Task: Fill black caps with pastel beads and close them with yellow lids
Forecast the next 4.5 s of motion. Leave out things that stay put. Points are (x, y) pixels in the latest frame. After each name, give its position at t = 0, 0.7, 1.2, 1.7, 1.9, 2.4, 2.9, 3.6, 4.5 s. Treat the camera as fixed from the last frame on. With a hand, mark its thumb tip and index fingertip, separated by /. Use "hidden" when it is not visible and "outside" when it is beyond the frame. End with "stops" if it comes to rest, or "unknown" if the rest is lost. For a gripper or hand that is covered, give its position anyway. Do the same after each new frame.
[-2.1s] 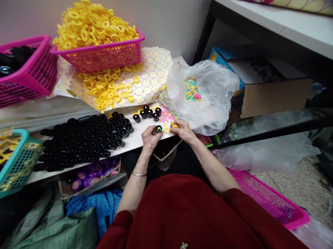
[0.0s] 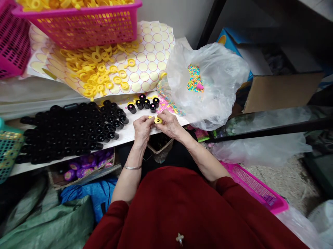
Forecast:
black cap: (158, 122) (158, 123) (157, 124) (157, 124) (157, 124) (156, 122) (164, 134) hidden hidden
yellow ring lid with tab: (158, 120) (157, 121) (158, 121) (158, 120) (158, 119) (157, 119) (165, 131) (167, 141) (172, 157)
left hand: (155, 116)/(152, 119) (157, 115)/(154, 119) (157, 114)/(152, 118) (156, 114)/(152, 118) (156, 113)/(152, 118) (162, 121)/(155, 121) (164, 134)/(166, 128) (168, 143)/(170, 140) (171, 158)/(173, 154)
right hand: (157, 123)/(157, 124) (156, 115)/(156, 119) (156, 115)/(159, 116) (155, 113)/(158, 115) (162, 113)/(164, 117) (164, 115)/(164, 117) (157, 119)/(161, 125) (167, 143)/(162, 136) (171, 164)/(166, 150)

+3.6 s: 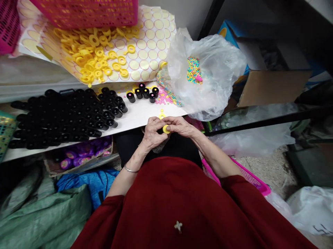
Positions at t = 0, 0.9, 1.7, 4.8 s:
yellow ring lid with tab: (166, 129) (170, 144) (170, 148) hidden
left hand: (166, 131)/(169, 128) (169, 146)/(171, 142) (169, 149)/(171, 147) (115, 160)/(113, 161)
right hand: (166, 129)/(161, 123) (169, 150)/(164, 138) (168, 154)/(164, 144) (157, 159)/(155, 156)

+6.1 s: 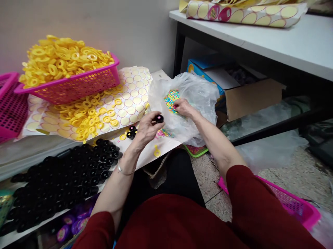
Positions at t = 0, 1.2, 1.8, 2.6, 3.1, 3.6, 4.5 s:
black cap: (159, 119) (178, 109) (181, 122) (139, 153) (139, 153) (139, 153) (143, 151)
yellow ring lid with tab: (157, 151) (157, 151) (157, 151) (157, 151) (157, 151) (157, 151) (145, 150)
small pink scoop: (175, 106) (180, 104) (186, 106) (178, 109) stops
left hand: (165, 124)/(162, 115) (182, 113)/(183, 108) (186, 127)/(183, 119) unknown
right hand: (174, 109)/(174, 110) (184, 106)/(182, 107) (185, 102)/(187, 102) unknown

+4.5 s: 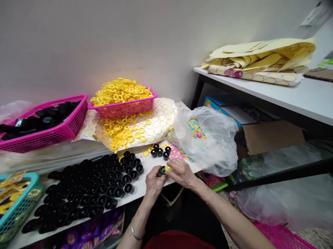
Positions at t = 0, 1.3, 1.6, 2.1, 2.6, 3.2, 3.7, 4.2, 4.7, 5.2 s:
black cap: (162, 170) hidden (165, 173) (164, 175) (163, 175) (163, 175) (163, 173) (173, 194) (177, 202) (174, 197)
yellow ring lid with tab: (168, 168) (168, 169) (165, 170) (164, 172) (164, 172) (164, 172) (164, 170) (175, 191) (180, 200) (178, 195)
left hand: (165, 174)/(164, 169) (165, 167)/(165, 167) (165, 166)/(165, 167) (165, 164)/(165, 168) (164, 164)/(164, 170) (164, 163)/(163, 169) (171, 175)/(165, 167) (177, 195)/(180, 188) (180, 204)/(185, 202) (180, 199)/(183, 195)
right hand: (166, 172)/(167, 167) (165, 164)/(166, 167) (166, 164)/(167, 167) (165, 164)/(166, 169) (164, 163)/(165, 168) (164, 163)/(164, 167) (167, 169)/(166, 168) (188, 190)/(184, 187) (186, 207)/(183, 196) (179, 202)/(173, 190)

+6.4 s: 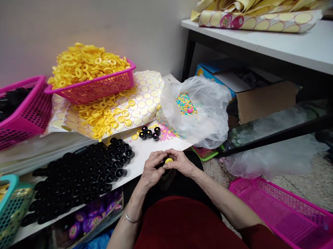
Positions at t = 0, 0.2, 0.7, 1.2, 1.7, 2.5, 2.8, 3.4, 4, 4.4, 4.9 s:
black cap: (156, 136) (156, 136) (154, 136) (156, 136) (181, 125) (185, 120) (184, 121) (157, 148) stops
yellow ring lid with tab: (159, 108) (159, 108) (159, 108) (159, 108) (159, 108) (159, 108) (159, 108) (159, 108) (158, 108) (158, 108) (166, 152)
small pink scoop: (190, 109) (190, 109) (190, 109) (188, 110) (186, 110) (190, 117) (188, 118) (191, 109) stops
left hand: (165, 165)/(169, 155) (165, 168)/(171, 162) (161, 137)/(155, 139) (162, 135)/(155, 134) (186, 127)/(181, 124) (188, 122)/(186, 120) (189, 122)/(186, 121) (161, 148)/(157, 145) (160, 150)/(156, 143) (160, 149)/(156, 143) (165, 156)/(167, 157)
right hand: (165, 166)/(163, 154) (163, 171)/(164, 163) (166, 174)/(163, 165) (192, 115)/(187, 116) (188, 112)/(184, 114) (192, 116)/(190, 119) (192, 117)/(189, 120) (181, 123)/(178, 126) (158, 112)/(155, 111) (160, 109)/(158, 111) (169, 161)/(164, 161)

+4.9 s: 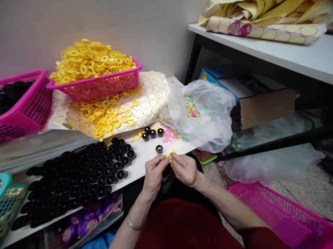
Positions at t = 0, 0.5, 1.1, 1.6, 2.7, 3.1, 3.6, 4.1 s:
black cap: (159, 149) (159, 149) (159, 149) (159, 149) (161, 156) (168, 164) (173, 169) (174, 174)
yellow ring lid with tab: (170, 155) (168, 152) (160, 148) (160, 149) (162, 153) (170, 162) (175, 168) (176, 172)
left hand: (169, 159)/(170, 160) (159, 153)/(159, 154) (157, 147)/(158, 147) (158, 146)/(159, 147) (167, 155)/(162, 150) (172, 162)/(169, 155) (176, 166)/(175, 160) (177, 175)/(176, 164)
right hand: (172, 165)/(167, 164) (163, 157)/(164, 152) (159, 151)/(159, 149) (157, 143)/(161, 150) (166, 140)/(163, 148) (181, 151)/(171, 157) (172, 164)/(170, 159) (173, 172)/(168, 169)

